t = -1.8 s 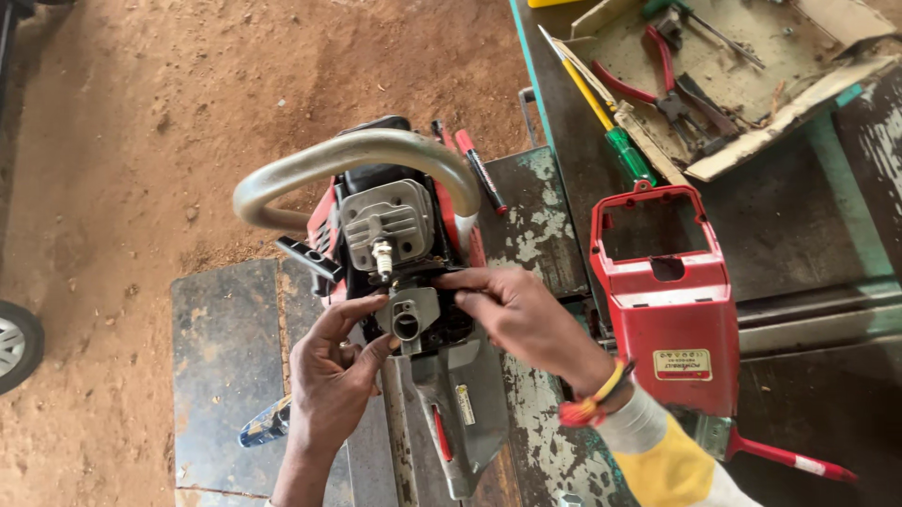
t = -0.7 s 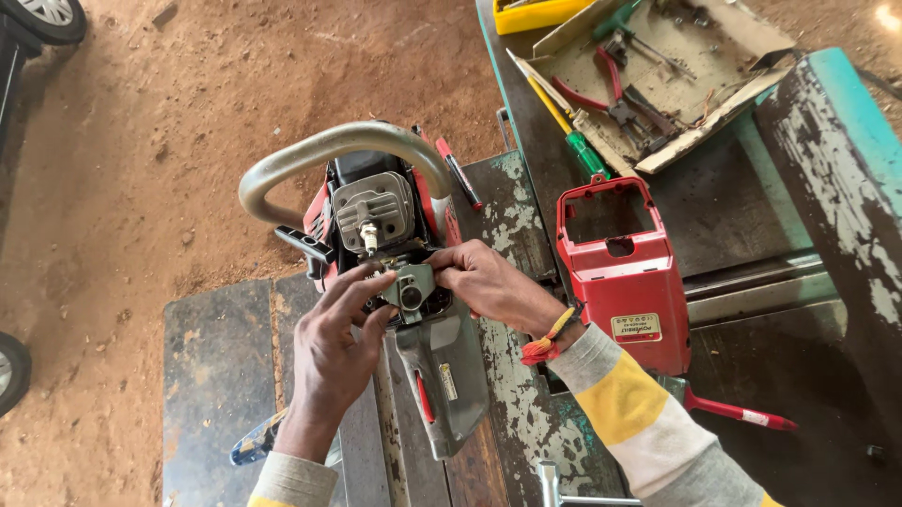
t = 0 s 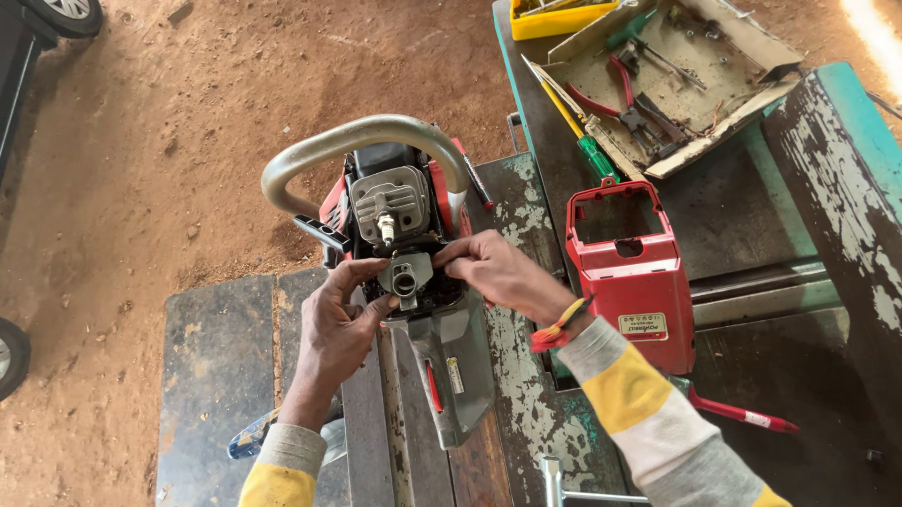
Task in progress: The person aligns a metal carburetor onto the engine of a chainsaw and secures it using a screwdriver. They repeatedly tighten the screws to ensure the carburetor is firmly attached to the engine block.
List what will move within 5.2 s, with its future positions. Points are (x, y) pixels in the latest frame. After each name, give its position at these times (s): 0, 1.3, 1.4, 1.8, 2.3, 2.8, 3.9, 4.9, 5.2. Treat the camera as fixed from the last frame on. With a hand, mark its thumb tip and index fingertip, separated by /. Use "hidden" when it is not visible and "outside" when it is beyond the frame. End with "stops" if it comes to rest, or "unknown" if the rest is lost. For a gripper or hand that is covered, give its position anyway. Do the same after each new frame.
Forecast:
gray metal carburetor: (406, 277) (399, 279) (399, 277) (401, 277) (420, 276) (437, 278) (470, 295) (464, 286) (441, 280)
left hand: (395, 298)/(382, 262) (389, 298)/(377, 262) (390, 299)/(378, 263) (390, 300)/(378, 264) (403, 297)/(395, 260) (409, 295)/(385, 265) (391, 307)/(372, 269) (382, 312)/(368, 266) (394, 314)/(371, 262)
right hand: (450, 266)/(430, 266) (446, 258)/(428, 251) (449, 261)/(430, 252) (441, 280)/(431, 263) (436, 291)/(444, 257) (466, 295)/(465, 262) (538, 329)/(538, 289) (534, 307)/(547, 285) (492, 283)/(493, 266)

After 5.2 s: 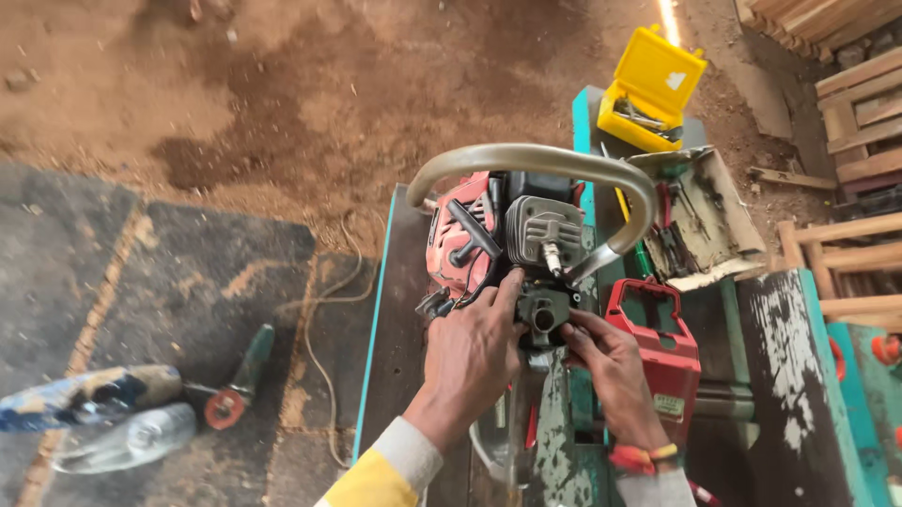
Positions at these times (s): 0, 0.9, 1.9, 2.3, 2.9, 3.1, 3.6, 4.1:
gray metal carburetor: (544, 311) (550, 316) (561, 317) (566, 317) (548, 328) (541, 337) (528, 339) (526, 333)
left hand: (518, 332)/(515, 271) (530, 338)/(531, 280) (547, 340)/(540, 310) (548, 338)/(550, 300) (548, 348)/(531, 298) (535, 348)/(522, 305) (534, 346)/(515, 301) (545, 347)/(511, 298)
right hand: (570, 329)/(559, 312) (559, 334)/(556, 315) (572, 330)/(573, 325) (569, 335)/(594, 311) (559, 346)/(587, 305) (554, 353)/(580, 308) (541, 357)/(567, 313) (538, 349)/(562, 306)

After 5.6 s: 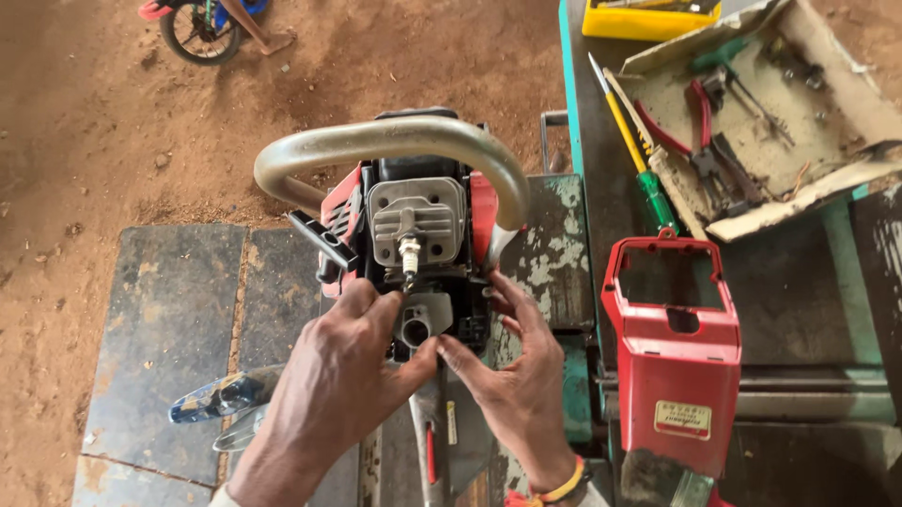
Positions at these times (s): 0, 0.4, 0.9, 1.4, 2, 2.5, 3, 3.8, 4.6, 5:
gray metal carburetor: (420, 323) (419, 312) (403, 325) (407, 322) (418, 326) (396, 318) (362, 369) (352, 374) (348, 385) (348, 385)
left hand: (432, 348)/(395, 310) (428, 351)/(394, 298) (434, 365)/(396, 309) (431, 358)/(398, 311) (421, 348)/(399, 313) (424, 358)/(398, 306) (378, 354)/(375, 331) (389, 344)/(379, 325) (344, 386)/(335, 368) (334, 387)/(316, 357)
right hand: (441, 342)/(494, 270) (444, 341)/(494, 270) (454, 349)/(496, 278) (456, 362)/(467, 339) (470, 373)/(482, 353) (464, 348)/(486, 326) (479, 327)/(488, 308) (456, 334)/(475, 311) outside/(710, 491) (656, 488)/(679, 464)

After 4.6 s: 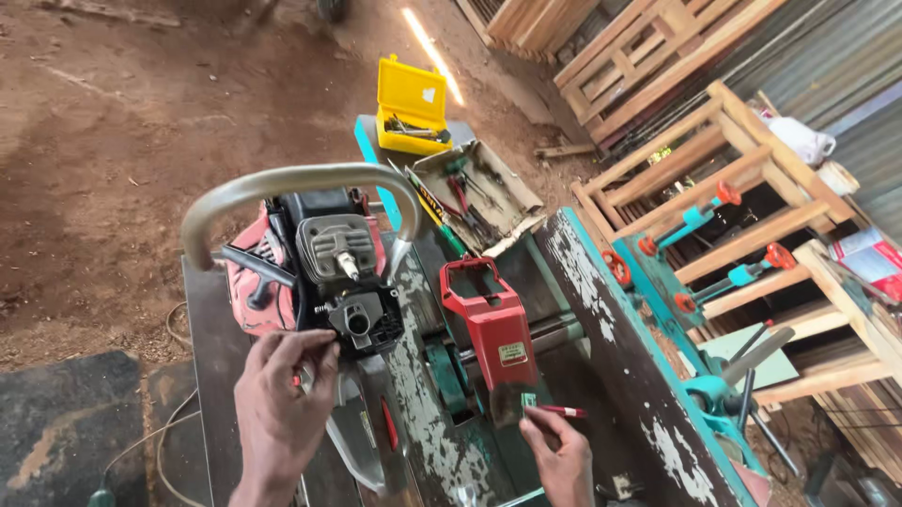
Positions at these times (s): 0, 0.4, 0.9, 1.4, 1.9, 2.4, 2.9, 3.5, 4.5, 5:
gray metal carburetor: (359, 318) (359, 318) (370, 315) (380, 311) (380, 309) (373, 311) (379, 310) (381, 310) (355, 321) (355, 320)
small metal screw: hidden hidden hidden hidden hidden hidden (483, 356) (470, 369) (371, 343) (364, 342)
left hand: (330, 348)/(324, 333) (350, 325)/(342, 299) (387, 308)/(365, 259) (392, 305)/(372, 257) (390, 306)/(370, 255) (383, 304)/(366, 253) (386, 305)/(368, 255) (369, 310)/(366, 259) (334, 329)/(335, 283) (334, 328)/(336, 284)
right hand: (522, 422)/(525, 407) (505, 405)/(510, 389) (518, 291)/(518, 286) (506, 248)/(511, 240) (498, 247)/(509, 244) (531, 227)/(525, 255) (493, 355)/(479, 347) (481, 375)/(470, 365) (377, 356)/(380, 338) (371, 355)/(371, 339)

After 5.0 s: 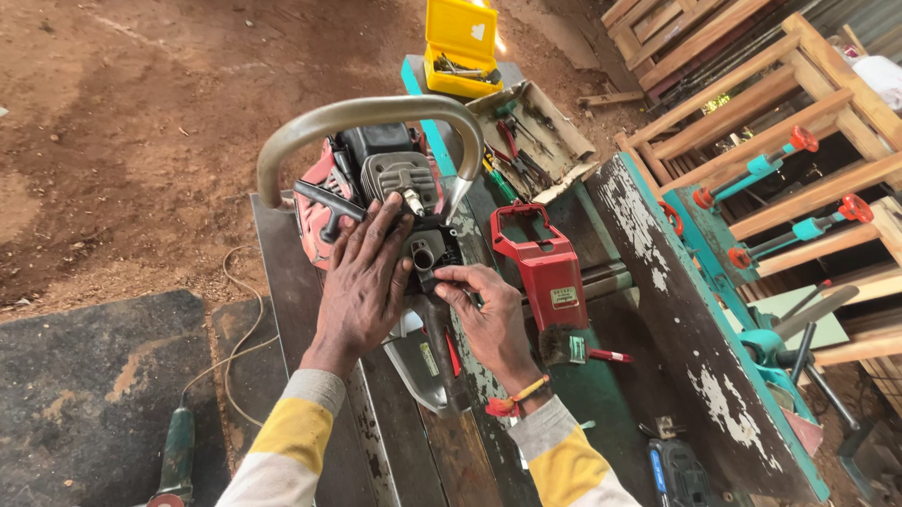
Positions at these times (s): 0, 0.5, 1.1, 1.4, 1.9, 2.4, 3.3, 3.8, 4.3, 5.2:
gray metal carburetor: (424, 253) (425, 251) (427, 250) (429, 252) (430, 255) (433, 251) (442, 249) (428, 253) (426, 251) (425, 275)
green T-handle screwdriver: (524, 128) (524, 128) (524, 128) (524, 128) (524, 128) (524, 128) (524, 128) (524, 128) (524, 128) (503, 289)
left hand: (405, 261)/(405, 218) (418, 282)/(407, 217) (419, 290)/(410, 216) (420, 291)/(411, 217) (424, 292)/(413, 221) (429, 288)/(418, 220) (447, 267)/(423, 214) (429, 271)/(410, 221) (427, 273)/(406, 221) (516, 337)/(504, 321)
right hand: (439, 289)/(439, 274) (437, 280)/(440, 270) (437, 277)/(440, 274) (456, 271)/(448, 261) (440, 283)/(451, 254) (446, 282)/(452, 210) (550, 200)/(547, 196) (543, 152)/(545, 140) (552, 151)/(558, 157) (512, 236)/(509, 241)

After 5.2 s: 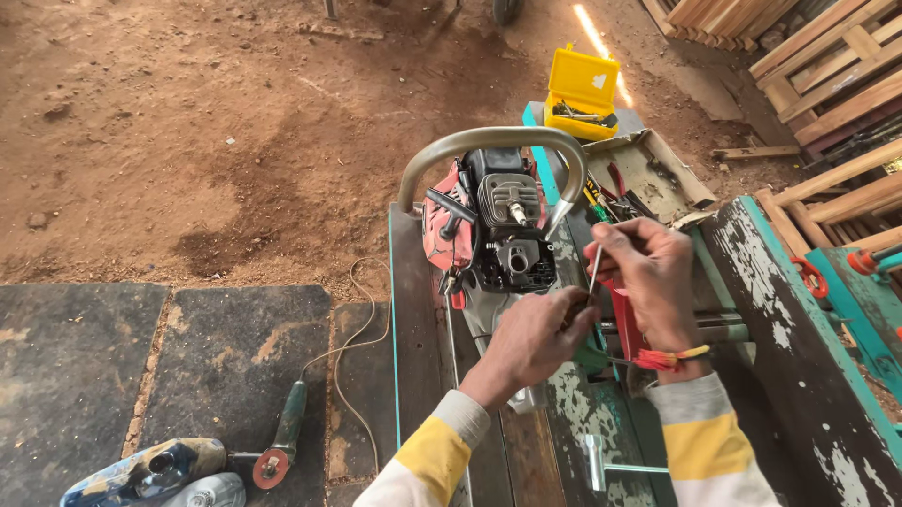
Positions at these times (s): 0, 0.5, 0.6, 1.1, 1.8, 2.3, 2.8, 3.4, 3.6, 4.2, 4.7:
gray metal carburetor: (519, 258) (519, 258) (519, 258) (540, 250) (528, 250) (525, 251) (522, 250) (529, 248) stops
green T-handle screwdriver: (592, 289) (551, 305) (556, 311) (565, 319) (561, 315) (559, 319) (554, 319) (563, 312) (561, 310) (565, 318) (571, 313)
left hand: (598, 314)/(589, 304) (562, 306)/(564, 320) (566, 309)/(570, 325) (525, 273)/(516, 227) (515, 269)/(508, 232) (515, 270)/(507, 234) (513, 268)/(506, 239) (570, 310)/(574, 329) (571, 306)/(573, 326) (574, 313)/(573, 329) (579, 306)/(578, 329)
right hand: (604, 228)/(601, 234) (570, 383)/(575, 334) (572, 376)/(579, 345) (588, 370)/(594, 356) (575, 371)/(583, 351) (566, 374)/(573, 344) (557, 376)/(566, 347) (590, 364)/(615, 345) (579, 379)/(611, 347) (595, 379)/(607, 364) (605, 370)/(611, 362)

